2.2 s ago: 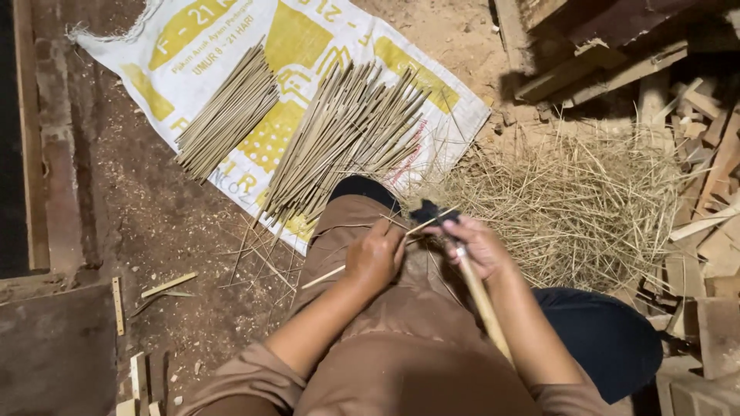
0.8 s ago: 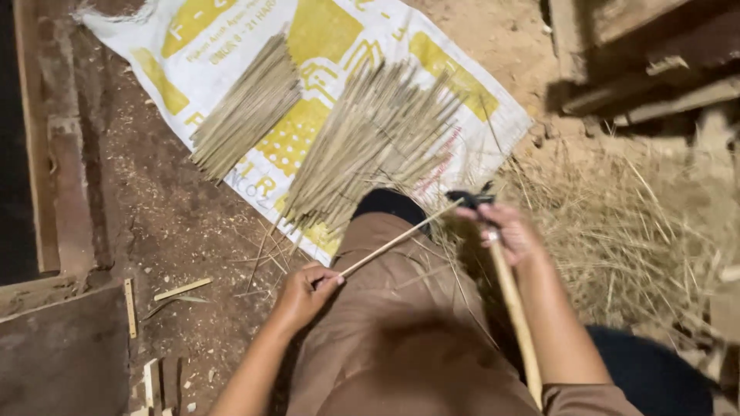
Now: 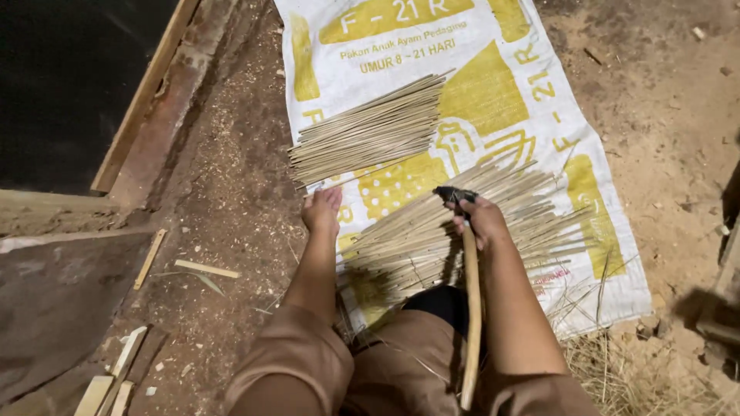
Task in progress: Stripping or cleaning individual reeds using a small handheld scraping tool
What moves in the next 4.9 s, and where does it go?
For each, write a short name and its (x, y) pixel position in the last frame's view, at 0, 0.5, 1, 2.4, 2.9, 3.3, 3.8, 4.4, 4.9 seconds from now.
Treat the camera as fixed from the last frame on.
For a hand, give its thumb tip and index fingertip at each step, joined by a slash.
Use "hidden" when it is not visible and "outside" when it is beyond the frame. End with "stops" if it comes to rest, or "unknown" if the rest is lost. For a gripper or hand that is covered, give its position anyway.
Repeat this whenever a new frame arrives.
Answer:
wooden-handled scraping knife with black wrap: (473, 283) (528, 356) outside outside outside outside outside outside outside
thin reed stick: hidden hidden (447, 206) outside outside outside outside outside outside
left hand: (318, 191)/(322, 192) (383, 206)/(381, 200) (400, 244)/(400, 248) outside outside outside outside outside outside
right hand: (462, 203)/(459, 199) (519, 294)/(519, 296) (563, 415)/outside outside outside outside outside outside outside

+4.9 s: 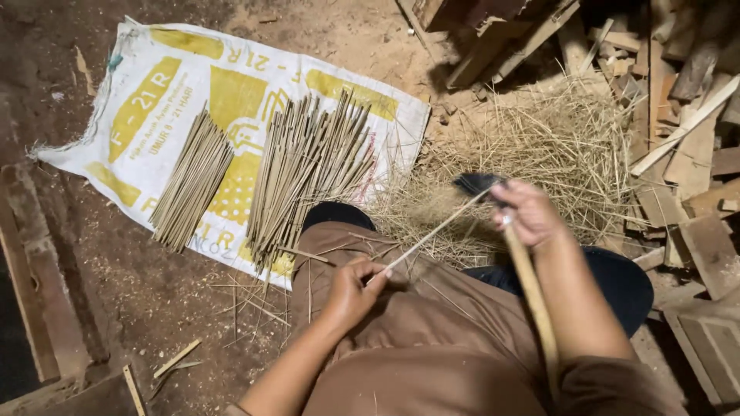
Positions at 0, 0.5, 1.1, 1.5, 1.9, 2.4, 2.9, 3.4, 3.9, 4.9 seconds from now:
wooden-handled scraping knife with black wrap: (525, 272) (508, 276) (522, 273) (466, 286) (443, 292) (438, 289) (470, 286) (454, 292) (474, 279) (480, 283)
thin reed stick: (430, 235) (428, 231) (426, 232) (396, 249) (394, 245) (391, 244) (370, 267) (369, 275) (375, 261) (384, 238)
left hand: (388, 275)/(388, 273) (388, 273)/(388, 271) (383, 272)/(380, 270) (388, 263)/(385, 264) (390, 258)/(385, 259) (384, 251)/(382, 253) (383, 267)/(379, 253) (396, 260)/(396, 260) (402, 253)/(407, 251) (373, 231)/(387, 228)
right hand: (490, 190)/(487, 186) (470, 204)/(474, 202) (485, 192)/(484, 190) (427, 230)/(437, 225) (410, 245)/(411, 241) (408, 240)/(405, 231) (435, 223)/(442, 222) (418, 243)/(418, 239) (446, 224)/(448, 220) (462, 223)/(459, 223)

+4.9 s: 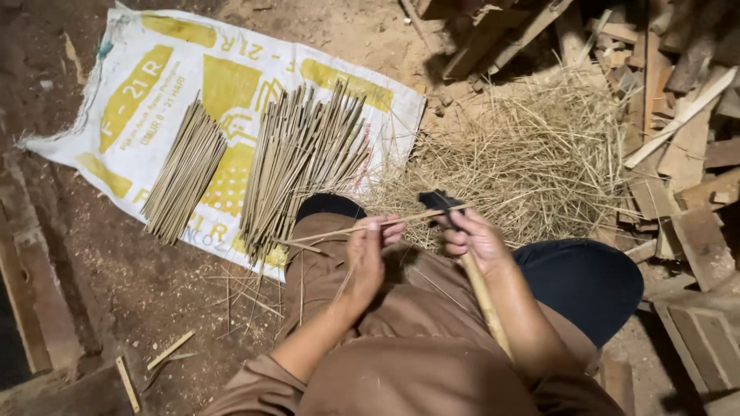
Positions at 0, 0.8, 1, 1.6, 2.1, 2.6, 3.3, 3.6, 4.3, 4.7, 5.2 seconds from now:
wooden-handled scraping knife with black wrap: (473, 272) (464, 286) (504, 271) (472, 282) (499, 276) (509, 266) (441, 286) (524, 248) (487, 275) (474, 277) (487, 276)
thin reed stick: (376, 225) (413, 233) (426, 226) (427, 224) (424, 226) (425, 229) (421, 227) (423, 228) (417, 236) stops
left hand: (365, 219)/(379, 216) (401, 254)/(399, 242) (396, 258)/(394, 242) (395, 257)/(394, 254) (386, 267)/(383, 269) (379, 274)/(376, 275) (384, 270)/(393, 258) (379, 273)/(389, 263) (376, 277)/(394, 274) (375, 278)/(394, 275) (363, 275)/(381, 280)
right hand: (455, 212)/(453, 212) (432, 230)/(433, 226) (475, 200)/(481, 202) (440, 221)/(438, 214) (462, 202)/(468, 203) (477, 186)/(479, 184) (416, 233)/(419, 232) (500, 162)/(502, 162) (447, 207)/(449, 206) (436, 219)/(441, 218) (451, 212)/(454, 209)

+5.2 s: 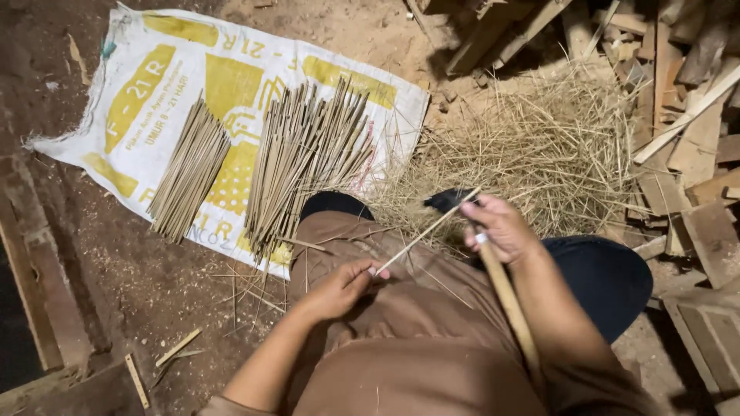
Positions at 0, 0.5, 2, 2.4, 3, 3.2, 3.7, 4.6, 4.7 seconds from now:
wooden-handled scraping knife with black wrap: (495, 273) (474, 267) (448, 286) (516, 261) (447, 276) (480, 274) (437, 275) (391, 207) (370, 203)
thin reed stick: (424, 233) (398, 243) (428, 220) (433, 219) (421, 220) (424, 220) (410, 220) (292, 213) (270, 208)
left hand: (370, 272)/(388, 276) (394, 252)/(392, 254) (396, 255)/(404, 256) (389, 262)/(391, 258) (394, 251)/(394, 248) (387, 256)/(386, 253) (387, 246)/(382, 247) (265, 255)/(265, 253) (247, 247)/(245, 245)
right hand: (459, 208)/(462, 205) (442, 216)/(444, 213) (418, 237)/(417, 233) (488, 180)/(496, 182) (420, 222)/(425, 220) (443, 215)/(438, 210) (409, 228)/(412, 224) (335, 167)/(337, 167) (309, 164)/(311, 165)

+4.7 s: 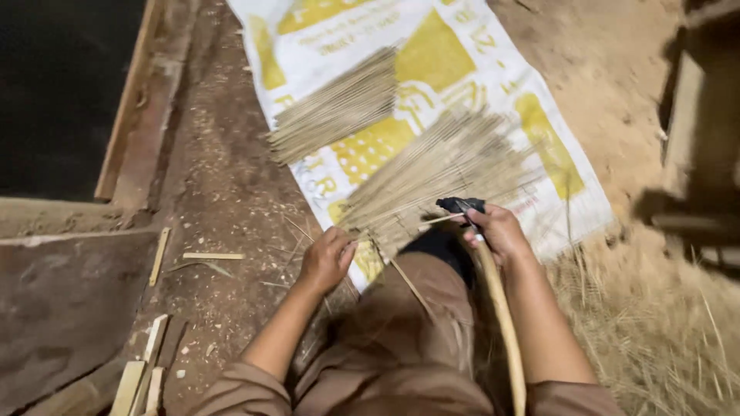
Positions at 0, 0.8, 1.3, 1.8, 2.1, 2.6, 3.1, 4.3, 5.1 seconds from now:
wooden-handled scraping knife with black wrap: (498, 297) (491, 262) (525, 355) (550, 397) outside outside outside outside outside
thin reed stick: (405, 228) (320, 122) (337, 134) stops
thin reed stick: hidden hidden hidden hidden hidden (518, 293) outside outside outside
left hand: (356, 246)/(354, 240) (327, 147)/(325, 141) (418, 217)/(417, 205) (422, 200)/(420, 195) (430, 200)/(428, 198) (496, 315)/(498, 305) outside/(535, 408) outside outside
right hand: (467, 212)/(465, 211) (476, 212)/(471, 217) (520, 308)/(522, 316) (553, 352)/(549, 351) (565, 378)/(564, 383) outside/(605, 409) (562, 409)/(563, 402) (544, 412)/(545, 408) outside

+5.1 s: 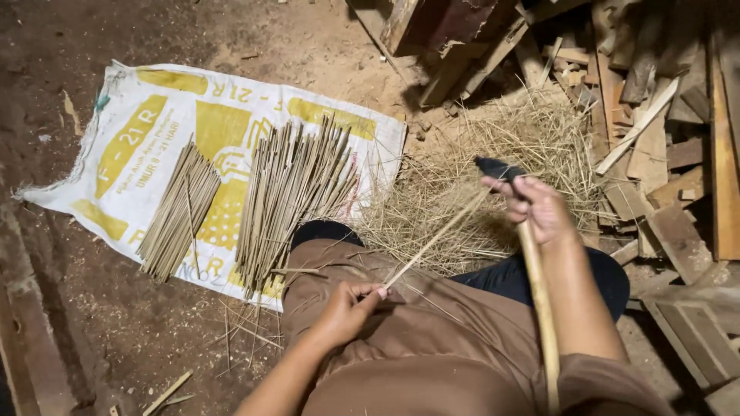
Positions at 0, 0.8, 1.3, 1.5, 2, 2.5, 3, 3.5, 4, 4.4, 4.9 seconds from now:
wooden-handled scraping knife with black wrap: (536, 274) (438, 301) (474, 302) (486, 295) (480, 298) (478, 296) (478, 297) (462, 297) (452, 296) (473, 286) (459, 286)
thin reed stick: (431, 242) (425, 243) (425, 242) (425, 241) (412, 252) (403, 255) (396, 259) (377, 263) (342, 299) (286, 215) (349, 254)
left hand: (387, 292)/(396, 298) (392, 281)/(396, 278) (389, 283)/(392, 277) (386, 284)/(390, 280) (382, 282)/(380, 288) (381, 273)/(379, 277) (377, 277)/(373, 274) (368, 270)/(367, 269) (386, 275)/(383, 269) (301, 236)/(316, 236) (326, 257)/(345, 248)
right hand: (500, 188)/(498, 187) (416, 255)/(421, 254) (453, 228)/(456, 228) (445, 229)/(449, 227) (442, 233)/(441, 232) (439, 229)/(440, 232) (441, 230)/(444, 228) (423, 237)/(427, 238) (420, 244)/(421, 241) (450, 234)/(455, 234) (430, 228)/(429, 227)

